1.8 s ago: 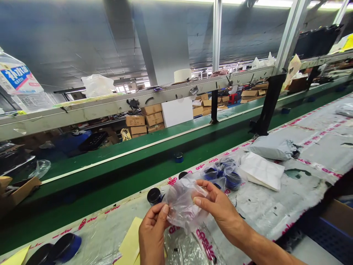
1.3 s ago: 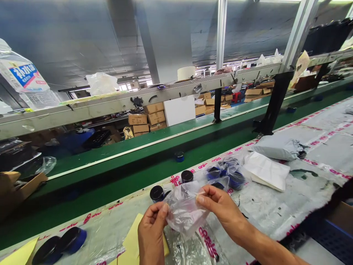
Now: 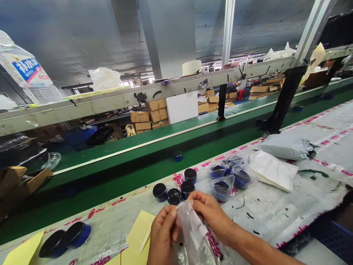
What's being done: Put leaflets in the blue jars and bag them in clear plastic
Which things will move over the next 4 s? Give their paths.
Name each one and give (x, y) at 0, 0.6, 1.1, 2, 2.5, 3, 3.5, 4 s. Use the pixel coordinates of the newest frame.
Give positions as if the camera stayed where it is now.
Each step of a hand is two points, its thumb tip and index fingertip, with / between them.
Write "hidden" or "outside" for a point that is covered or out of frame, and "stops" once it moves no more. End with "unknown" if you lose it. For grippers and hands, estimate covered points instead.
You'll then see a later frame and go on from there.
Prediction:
blue jar with black lid: (188, 189) (188, 189) (190, 189) (193, 185) (196, 186) (208, 185) (207, 189) (207, 189)
clear plastic bag: (191, 227) (189, 191) (188, 189) (190, 188) (194, 188) (207, 187) stops
left hand: (175, 206)/(178, 213) (182, 180)/(183, 182) (185, 180)/(181, 183) (189, 173)/(187, 175) (192, 182)/(191, 184) (202, 180)/(205, 184) (205, 173)/(199, 174) (204, 178)/(200, 182)
right hand: (187, 201)/(189, 205) (195, 184)/(194, 188) (197, 185)/(195, 187) (201, 177)/(197, 180) (204, 177)/(199, 180) (224, 176)/(215, 176) (266, 171)/(265, 174) (266, 172)/(262, 173)

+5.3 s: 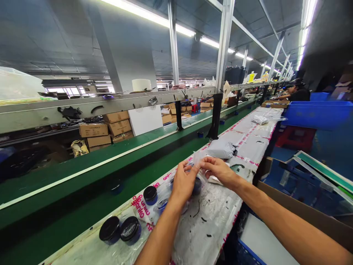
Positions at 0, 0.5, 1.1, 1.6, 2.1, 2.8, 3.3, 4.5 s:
clear plastic bag: (200, 161) (158, 182) (113, 198) (144, 185) (146, 187) (148, 188) (150, 193) (151, 193)
clear plastic bag: hidden (144, 201) hidden hidden hidden (112, 211) (113, 211) (129, 219)
left hand: (198, 165)/(189, 161) (137, 191)/(139, 193) (115, 197)/(113, 202) (141, 189)/(138, 189) (140, 198)/(139, 198) (141, 203)/(141, 203) (143, 207)/(141, 207) (145, 185)/(141, 191)
right hand: (200, 164)/(202, 166) (166, 166)/(169, 169) (124, 187)/(125, 188) (154, 181)/(155, 182) (160, 188)/(159, 188) (161, 191)/(162, 192) (163, 197)/(163, 197) (159, 175)/(158, 177)

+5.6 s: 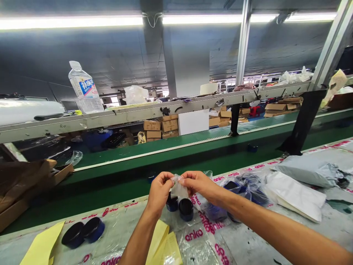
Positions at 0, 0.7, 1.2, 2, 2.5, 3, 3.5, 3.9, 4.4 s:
clear plastic bag: (178, 189) (184, 193) (185, 191) (179, 178) (179, 193) (181, 199) (181, 201) stops
left hand: (174, 180)/(174, 178) (173, 181)/(173, 180) (180, 182)/(177, 183) (175, 185)/(177, 185) (172, 212)/(177, 215) (174, 219)/(179, 221) (173, 215)/(178, 218) (174, 214)/(180, 217) (179, 216)/(182, 219)
right hand: (179, 182)/(181, 185) (180, 191)/(184, 195) (180, 189)/(185, 190) (192, 182)/(190, 183) (194, 200)/(194, 202) (197, 210)/(199, 211) (198, 209)/(199, 211) (198, 206)/(198, 207) (198, 211)/(199, 212)

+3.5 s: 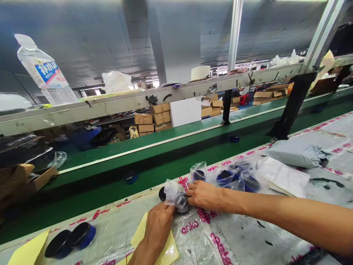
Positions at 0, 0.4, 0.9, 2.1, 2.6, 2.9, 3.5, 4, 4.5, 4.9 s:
blue jar with black lid: (181, 203) (182, 203) (181, 201) (188, 181) (188, 181) (188, 181) (188, 181) (188, 181) hidden hidden
clear plastic bag: (176, 195) (178, 195) (176, 198) (187, 180) (187, 180) (187, 180) (187, 180) (187, 180) hidden hidden
clear plastic bag: hidden hidden hidden hidden (276, 168) (276, 167) (225, 181) (159, 164) (163, 181) (167, 187)
right hand: (193, 202)/(194, 204) (193, 198)/(193, 200) (193, 204)/(194, 205) (268, 167)/(270, 166) (281, 175)/(277, 177) (283, 167)/(282, 171) (217, 170)/(219, 169) (166, 162)/(167, 164) (172, 186)/(171, 186) (176, 195)/(176, 195)

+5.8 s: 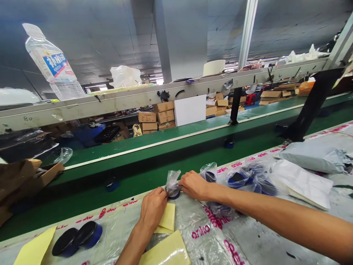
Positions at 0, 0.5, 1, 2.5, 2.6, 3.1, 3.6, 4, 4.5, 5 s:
blue jar with black lid: (221, 207) (221, 207) (221, 207) (221, 207) (221, 207) (221, 207) (221, 207) (215, 202) (215, 199) (215, 198)
blue jar with black lid: (173, 191) (172, 190) (173, 191) (174, 193) (174, 191) (177, 188) (184, 189) (184, 189) hidden hidden
clear plastic bag: (221, 208) (221, 208) (221, 208) (221, 208) (221, 208) (221, 208) (221, 208) (215, 202) stops
clear plastic bag: (173, 184) (172, 182) (171, 183) (173, 187) (172, 185) (174, 185) (184, 187) (184, 187) hidden hidden
small yellow leaflets: (166, 219) (166, 219) (166, 219) (166, 219) (166, 219) (166, 219) (163, 219) (162, 219) (155, 220) (155, 220)
left hand: (164, 197)/(166, 200) (164, 196)/(167, 198) (165, 198)/(167, 201) (166, 201)/(169, 204) (167, 199)/(168, 203) (162, 187)/(162, 193) unknown
right hand: (184, 189)/(184, 189) (182, 187)/(182, 188) (183, 187)/(181, 188) (182, 197)/(183, 189) (180, 200)/(181, 186) (178, 174)/(181, 176) (196, 171)/(198, 169) (217, 214)/(217, 197) (210, 189)/(213, 190) (215, 186)/(213, 186)

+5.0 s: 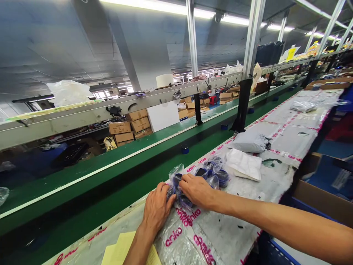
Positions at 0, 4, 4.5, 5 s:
left hand: (172, 194)/(170, 190) (166, 201)/(159, 196) (168, 233)/(165, 228) (158, 231)/(156, 233)

